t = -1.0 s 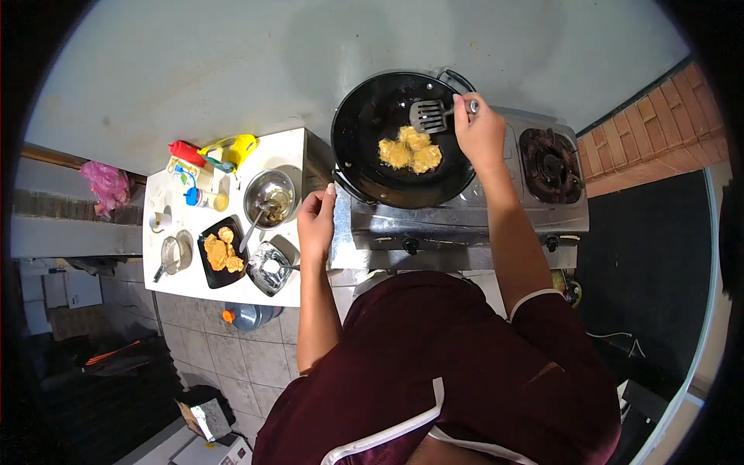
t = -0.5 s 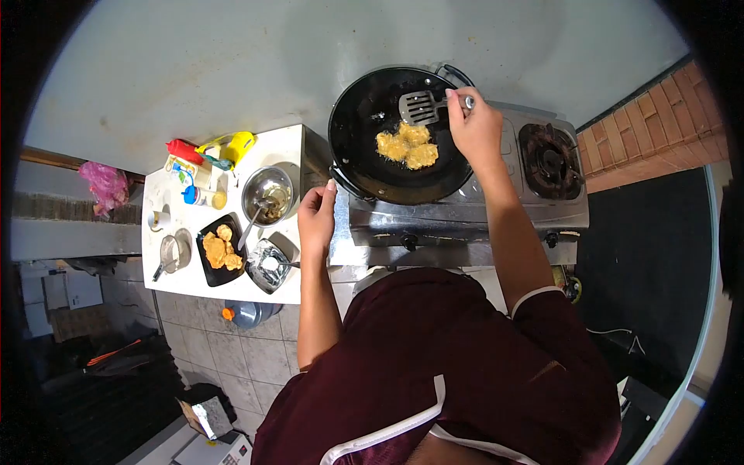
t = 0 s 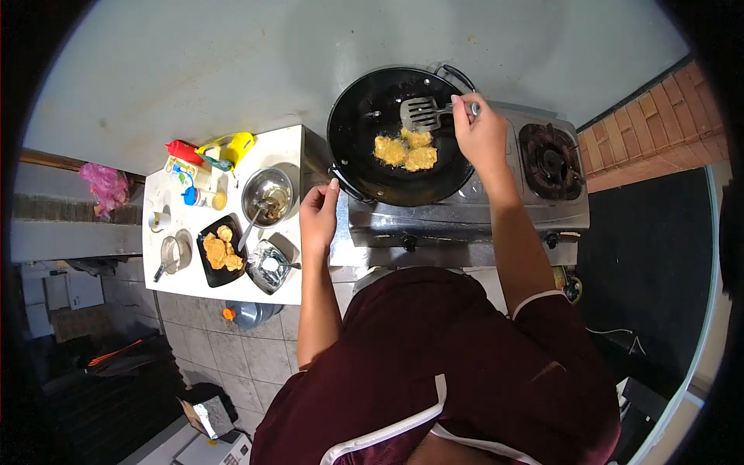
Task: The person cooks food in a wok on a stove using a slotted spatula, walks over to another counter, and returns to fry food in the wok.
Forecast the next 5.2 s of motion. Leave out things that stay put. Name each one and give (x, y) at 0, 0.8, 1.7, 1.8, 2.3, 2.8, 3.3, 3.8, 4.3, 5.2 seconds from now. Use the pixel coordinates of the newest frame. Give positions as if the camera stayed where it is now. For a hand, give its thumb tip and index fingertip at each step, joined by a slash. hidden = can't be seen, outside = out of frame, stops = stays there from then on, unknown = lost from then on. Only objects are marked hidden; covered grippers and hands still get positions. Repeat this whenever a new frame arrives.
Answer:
slotted metal spatula: (434, 112) (423, 131) (410, 132) (415, 131) (422, 128) (444, 117) (455, 125) (448, 135) (440, 138) (430, 136)
golden fritter: (415, 137) (407, 136) (407, 138) (407, 138) (407, 139) (384, 152) stops
golden fritter: (420, 158) (420, 158) (420, 158) (420, 158) (420, 158) (420, 158) (420, 158) (418, 136) (410, 132) (402, 129)
left hand: (335, 183)/(339, 195) (329, 186)/(334, 199) (315, 187)/(323, 199) (316, 186)/(324, 200) (325, 181)/(330, 196) (333, 181)/(336, 200) (332, 183)/(335, 204) stops
right hand: (456, 100)/(462, 107) (449, 100)/(456, 111) (443, 104)/(450, 116) (442, 107)/(449, 118) (445, 114)/(452, 121) (466, 107)/(472, 114) (470, 106)/(477, 114) (463, 120)/(469, 128) (454, 129)/(460, 134) (455, 133)/(460, 135)

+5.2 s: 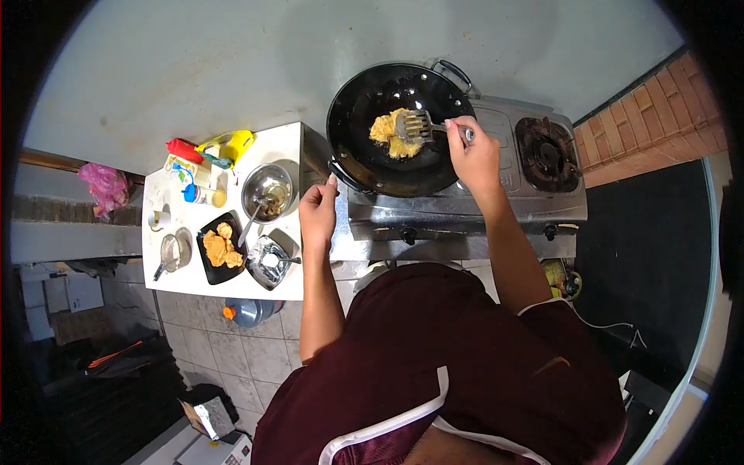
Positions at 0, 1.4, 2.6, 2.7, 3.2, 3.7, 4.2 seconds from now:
slotted metal spatula: (428, 127) (432, 109) (433, 125) (434, 121) (430, 124) (408, 111) (407, 115)
right hand: (452, 123)/(456, 125) (449, 114)/(452, 112) (458, 127)/(460, 125) (459, 127)/(462, 125) (459, 129)/(462, 129) (437, 124)/(440, 122) (426, 124)/(431, 122)

